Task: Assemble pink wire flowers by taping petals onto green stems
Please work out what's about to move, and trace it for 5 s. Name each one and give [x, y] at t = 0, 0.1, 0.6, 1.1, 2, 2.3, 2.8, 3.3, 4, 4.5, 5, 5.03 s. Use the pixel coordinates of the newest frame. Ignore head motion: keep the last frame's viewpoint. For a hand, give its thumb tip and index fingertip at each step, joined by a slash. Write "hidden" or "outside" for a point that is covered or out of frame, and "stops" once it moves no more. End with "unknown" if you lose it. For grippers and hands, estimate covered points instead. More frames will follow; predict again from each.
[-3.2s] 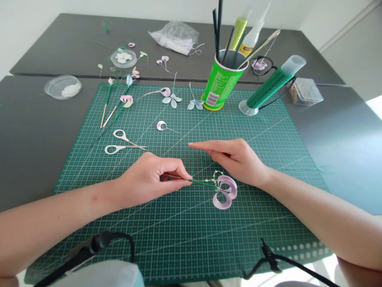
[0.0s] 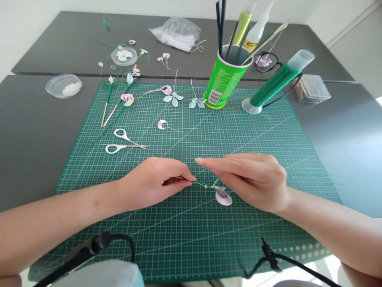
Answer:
pink wire flower on green stem: [215, 189] [215, 189] [216, 189] [217, 189] [216, 187] [217, 183] [202, 143] [199, 140] [201, 141] [199, 140] [206, 148] [206, 148]
left hand: [188, 181]/[193, 186] [189, 182]/[194, 187] [189, 182]/[189, 186] [190, 182]/[190, 186] [189, 181]/[190, 186] [190, 179]/[190, 184] [184, 156]/[176, 160] [184, 154]/[183, 155] [185, 154]/[182, 156] [183, 153]/[186, 152] [181, 160]/[188, 159] [181, 160]/[189, 159]
right hand: [216, 167]/[194, 169] [215, 160]/[195, 161] [207, 154]/[193, 153] [207, 154]/[193, 153] [206, 154]/[193, 154] [206, 154]/[193, 154] [203, 168]/[187, 169] [203, 170]/[185, 169] [203, 170]/[186, 169] [201, 165]/[189, 168] [216, 133]/[216, 126] [217, 134]/[218, 123]

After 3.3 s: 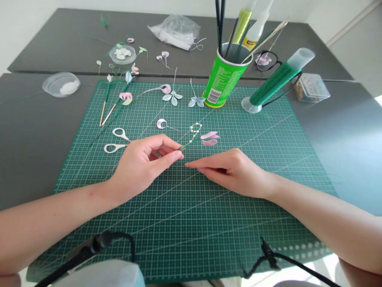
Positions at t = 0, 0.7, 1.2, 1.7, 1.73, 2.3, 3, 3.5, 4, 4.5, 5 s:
pink wire flower on green stem: [198, 139] [200, 140] [198, 139] [204, 147] [204, 147] [203, 145] [196, 136] [204, 156] [211, 186] [213, 186] [214, 193]
left hand: [183, 153]/[181, 154] [184, 153]/[181, 155] [182, 152]/[185, 151] [179, 159]/[187, 158] [180, 159]/[187, 158] [181, 159]/[188, 155] [179, 151]/[183, 148] [186, 162]/[185, 164] [186, 181]/[187, 186] [187, 186]/[189, 190] [187, 189]/[190, 192]
right hand: [202, 169]/[184, 168] [202, 169]/[184, 168] [200, 164]/[188, 167] [215, 131]/[215, 124] [215, 132]/[217, 121] [200, 198]/[179, 153] [199, 197]/[193, 195] [210, 207]/[196, 205] [222, 166]/[192, 160] [214, 151]/[192, 144] [213, 154]/[189, 145]

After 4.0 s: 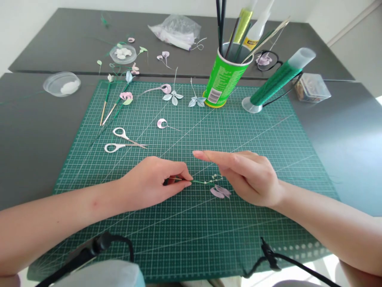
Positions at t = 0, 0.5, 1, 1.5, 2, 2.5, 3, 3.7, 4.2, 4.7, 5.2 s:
pink wire flower on green stem: [211, 186] [213, 186] [214, 192] [214, 189] [214, 173] [192, 126] [189, 125] [197, 135] [205, 148] [192, 131] [205, 168]
left hand: [187, 181]/[187, 185] [187, 185]/[190, 190] [188, 189]/[190, 192] [188, 184]/[188, 187] [186, 175]/[184, 177] [178, 142]/[175, 140] [178, 143]/[177, 144] [185, 153]/[181, 155] [189, 162]/[184, 164] [184, 150]/[179, 152] [188, 173]/[184, 177]
right hand: [222, 166]/[193, 159] [214, 150]/[192, 144] [214, 154]/[189, 145] [212, 148]/[193, 140] [213, 147]/[195, 142] [210, 162]/[185, 160] [207, 170]/[185, 168] [217, 139]/[209, 135] [202, 167]/[186, 136] [201, 174]/[185, 155] [209, 194]/[197, 190]

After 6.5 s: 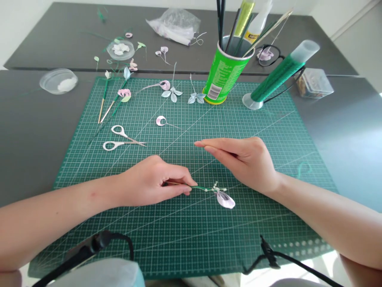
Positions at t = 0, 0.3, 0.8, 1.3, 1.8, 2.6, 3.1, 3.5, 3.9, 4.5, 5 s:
pink wire flower on green stem: [214, 191] [218, 178] [201, 139] [191, 124] [193, 126] [196, 138] [199, 148] [204, 165] [205, 176] [209, 177] [210, 178]
left hand: [188, 189]/[193, 192] [187, 179]/[193, 180] [179, 153]/[176, 155] [177, 144]/[178, 140] [178, 146]/[178, 144] [181, 151]/[178, 153] [183, 158]/[180, 161] [185, 171]/[185, 175] [185, 178]/[183, 182] [186, 181]/[188, 179] [187, 183]/[185, 183]
right hand: [208, 147]/[194, 145] [205, 148]/[193, 147] [202, 152]/[192, 154] [202, 152]/[192, 153] [202, 152]/[192, 155] [199, 186]/[193, 190] [201, 193]/[188, 190] [208, 183]/[191, 180] [206, 174]/[191, 168] [201, 160]/[188, 159] [200, 159]/[188, 156]

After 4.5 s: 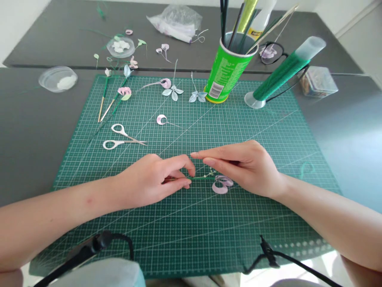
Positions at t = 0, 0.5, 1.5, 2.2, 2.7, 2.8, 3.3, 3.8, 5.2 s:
pink wire flower on green stem: [211, 178] [212, 179] [213, 178] [213, 179] [214, 181] [215, 182] [217, 185] [218, 181] [198, 136]
left hand: [187, 181]/[190, 179] [189, 183]/[186, 184] [189, 183]/[186, 185] [189, 184]/[187, 184] [189, 184]/[186, 180] [190, 185]/[187, 182] [191, 188]/[194, 181] [191, 185]/[195, 179] [184, 152]/[178, 151]
right hand: [203, 161]/[189, 159] [203, 160]/[190, 156] [200, 158]/[189, 156] [199, 158]/[189, 157] [198, 161]/[187, 157] [198, 162]/[186, 159] [196, 162]/[185, 161] [198, 158]/[190, 160] [203, 192]/[199, 194]

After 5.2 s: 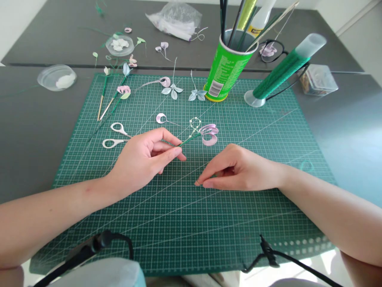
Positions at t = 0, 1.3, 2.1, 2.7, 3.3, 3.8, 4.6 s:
pink wire flower on green stem: [197, 133] [210, 194] [220, 184] [197, 130] [193, 126] [178, 109] [163, 100]
left hand: [182, 149]/[177, 149] [186, 195]/[186, 198] [188, 184]/[184, 186] [182, 154]/[182, 153] [185, 152]/[181, 150] [176, 132]/[171, 131] [162, 126]/[163, 125]
right hand: [202, 189]/[198, 192] [199, 153]/[192, 151] [200, 151]/[192, 151] [201, 143]/[205, 146] [206, 153]/[188, 142] [228, 115]/[227, 134] unknown

